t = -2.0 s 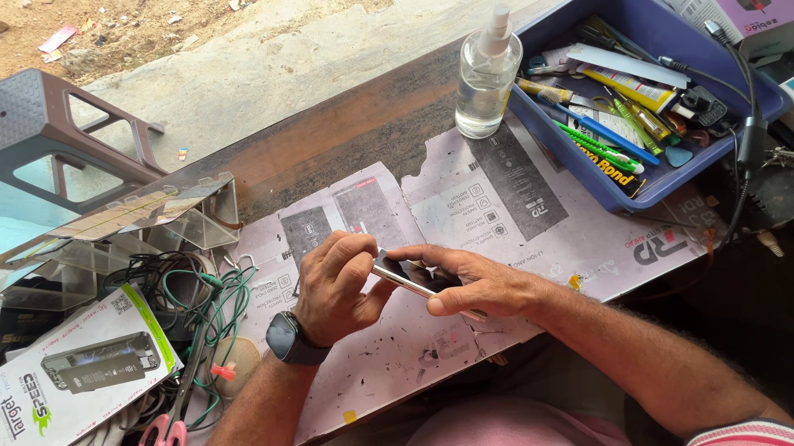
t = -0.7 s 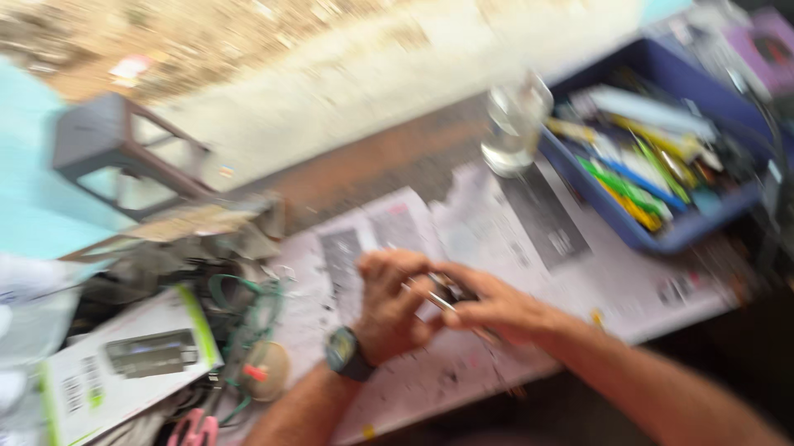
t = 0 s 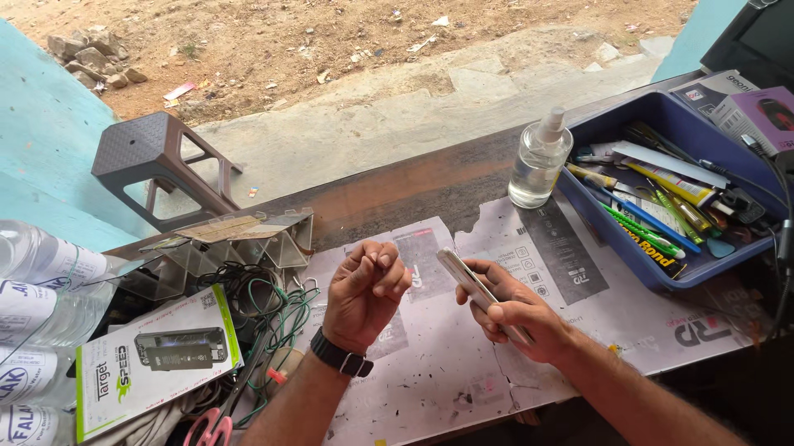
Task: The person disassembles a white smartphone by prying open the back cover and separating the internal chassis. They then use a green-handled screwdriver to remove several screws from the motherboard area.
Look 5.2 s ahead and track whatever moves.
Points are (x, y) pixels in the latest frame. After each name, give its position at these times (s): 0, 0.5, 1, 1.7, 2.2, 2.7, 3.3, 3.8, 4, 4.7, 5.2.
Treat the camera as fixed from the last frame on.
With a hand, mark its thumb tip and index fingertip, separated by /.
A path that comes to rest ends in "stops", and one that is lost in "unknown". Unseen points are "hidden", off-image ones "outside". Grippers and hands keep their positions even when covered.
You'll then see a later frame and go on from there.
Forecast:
smartphone chassis with screen and black battery: (485, 295) (461, 298) (457, 273) (442, 301) (441, 305) (444, 308) (444, 313) stops
white-gold phone back cover: (481, 299) (459, 303) (450, 279) (438, 307) (438, 311) (442, 313) (442, 319) stops
left hand: (365, 258)/(371, 263) (420, 284)/(417, 257) (420, 281)/(443, 280) (421, 295)/(402, 275) (421, 298)/(403, 281) (424, 303)/(402, 283) (424, 308)/(396, 292) (422, 304)/(394, 293) (421, 306)/(398, 287) (439, 311)/(412, 285) (443, 307)/(409, 291)
right hand: (496, 305)/(459, 265) (479, 304)/(438, 291) (424, 332)/(429, 231) (426, 308)/(409, 259) (432, 307)/(408, 270) (433, 305)/(408, 277) (431, 312)/(407, 287) (427, 312)/(406, 288) (428, 305)/(407, 284) (426, 292)/(405, 289) (423, 296)/(402, 286)

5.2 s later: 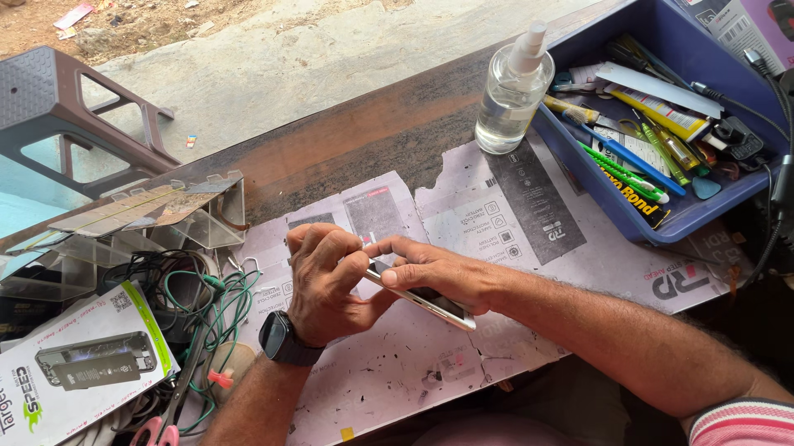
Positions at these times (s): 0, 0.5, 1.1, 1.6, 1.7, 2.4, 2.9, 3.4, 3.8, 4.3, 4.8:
smartphone chassis with screen and black battery: (418, 291) (421, 287) (419, 287) (420, 289) (422, 290) (409, 282) (401, 281) (399, 277) (407, 268) stops
white-gold phone back cover: (416, 300) (418, 294) (417, 294) (418, 296) (420, 298) (409, 290) (394, 286) (391, 281) (398, 273) stops
left hand: (413, 283)/(372, 268) (409, 280)/(379, 262) (405, 280)/(381, 266) (422, 295)/(392, 267) (422, 293)/(392, 269) (420, 295)/(404, 282) (442, 311)/(436, 315) (444, 318)/(446, 318) (457, 317)/(447, 313) stops
right hand: (389, 272)/(369, 255) (391, 264)/(373, 251) (390, 256)/(372, 253) (389, 260)/(369, 255) (388, 258)/(370, 254) (385, 254)/(363, 249) (382, 263)/(364, 244) (381, 264)/(366, 239) (385, 249)/(376, 230) stops

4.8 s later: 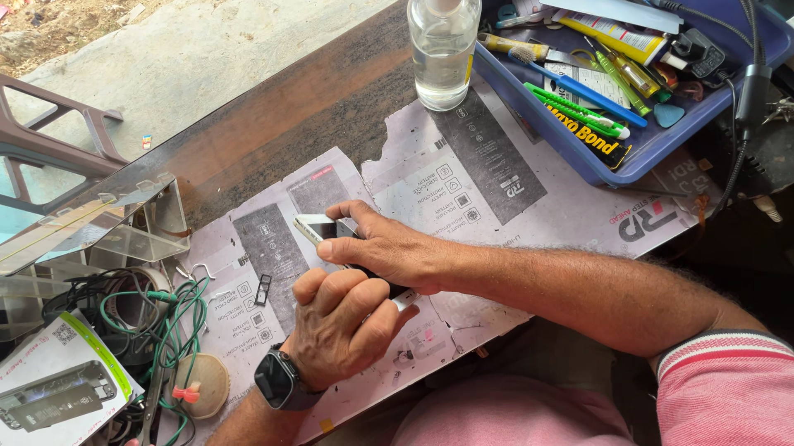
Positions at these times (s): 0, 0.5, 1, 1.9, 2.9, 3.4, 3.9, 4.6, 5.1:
smartphone chassis with screen and black battery: (355, 261) (354, 266) (354, 264) (358, 255) (358, 248) (363, 241) (360, 236) (341, 266) (340, 272)
white-gold phone back cover: (345, 268) (343, 273) (343, 271) (347, 265) (346, 258) (350, 251) (348, 248) (333, 275) (333, 280)
left hand: (410, 308)/(395, 309) (404, 307)/(393, 317) (408, 300)/(390, 306) (394, 307)/(397, 319) (377, 300)/(399, 313) (383, 293)/(400, 308) (397, 289)/(406, 305) (316, 269)/(289, 194) (303, 257)/(295, 197)
right hand: (325, 250)/(329, 216) (322, 260)/(328, 219) (322, 254)/(330, 220) (327, 246)/(338, 213) (326, 232)/(340, 201) (332, 221)/(347, 196) (329, 214)/(345, 196) (318, 263)/(306, 205) (320, 267)/(301, 213)

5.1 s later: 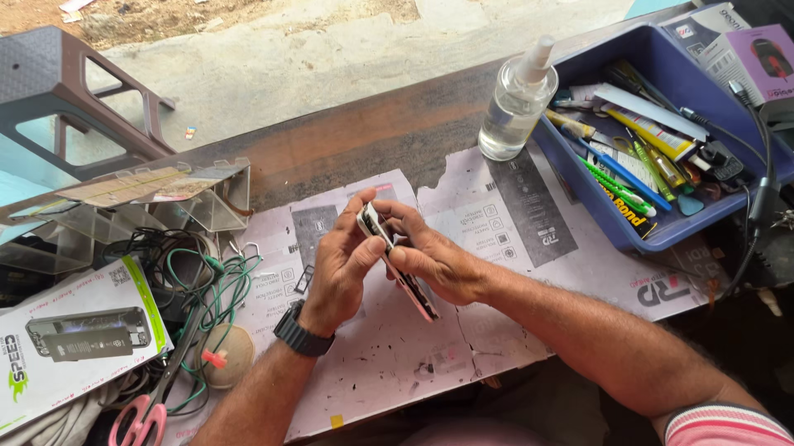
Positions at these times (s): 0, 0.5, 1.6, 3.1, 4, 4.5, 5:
smartphone chassis with screen and black battery: (401, 263) (406, 256) (418, 226) (470, 322) (431, 309) (446, 303) (438, 280)
white-gold phone back cover: (395, 268) (389, 264) (378, 253) (354, 231) stops
left hand: (376, 241)/(369, 192) (372, 237)/(374, 192) (344, 223)/(365, 188) (370, 202)/(366, 205) (391, 356)/(396, 346) (409, 310)/(414, 285) (425, 283)/(435, 265)
right hand: (395, 251)/(374, 206) (406, 237)/(378, 199) (428, 189)/(389, 208) (477, 309)/(432, 290) (458, 271)/(428, 239) (450, 264)/(413, 244) (463, 275)/(412, 216)

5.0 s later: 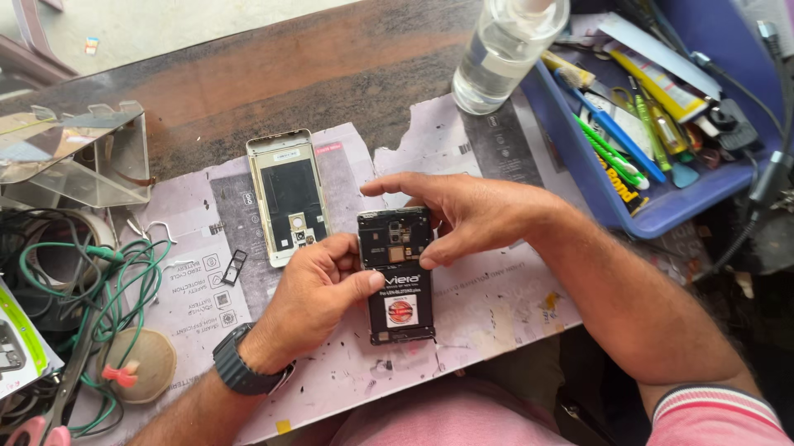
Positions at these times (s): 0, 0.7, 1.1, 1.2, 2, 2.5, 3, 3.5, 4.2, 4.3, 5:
left hand: (380, 279)/(392, 253) (367, 261)/(380, 237) (364, 262)/(376, 231) (365, 263)/(376, 231) (363, 266)/(376, 237) (365, 266)/(376, 238) (366, 265)/(378, 237) (365, 268)/(377, 240) (364, 269)/(374, 239) (363, 269)/(375, 241) (117, 204)/(92, 215)
right hand: (428, 272)/(364, 190) (424, 268)/(366, 212) (423, 269)/(366, 215) (423, 269)/(366, 215) (421, 269)/(364, 217) (418, 272)/(364, 220) (421, 270)/(364, 220) (421, 272)/(364, 222) (422, 274)/(364, 225) (421, 273)/(363, 225) (419, 256)/(367, 206)

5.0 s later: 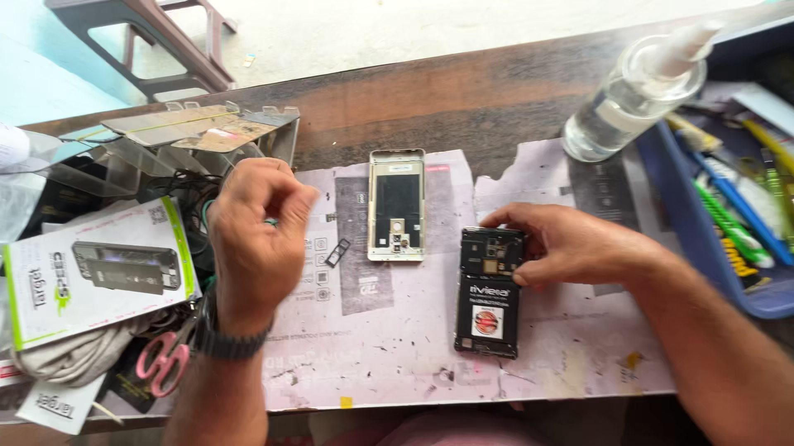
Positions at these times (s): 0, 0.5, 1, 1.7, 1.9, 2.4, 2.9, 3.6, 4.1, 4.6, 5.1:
smartphone chassis with screen and black battery: (489, 292) (483, 311) stops
white-gold phone back cover: (397, 206) (397, 206) (402, 216) (406, 263) (376, 292) (371, 280) stops
small black SIM tray: (337, 253) (337, 253) (337, 253) (337, 253) (337, 253) (350, 261) (396, 235) (359, 251) stops
left hand: (311, 184)/(297, 189) (318, 189)/(300, 198) (312, 195)/(295, 205) (315, 226)/(307, 210) (301, 220)/(288, 206) (241, 221)/(206, 229) (418, 328)/(358, 267) (428, 330)/(371, 276) outside/(474, 419) (459, 323)/(455, 267) (452, 288)/(462, 239)
right hand: (522, 281)/(478, 226) (510, 297)/(492, 233) (361, 261)/(415, 203) (475, 240)/(391, 215) (428, 253)/(359, 247) (356, 261)/(355, 259) (388, 240)/(381, 230) (505, 364)/(490, 241) (490, 340)/(491, 246) (518, 266)/(513, 252) (516, 276)/(506, 245)

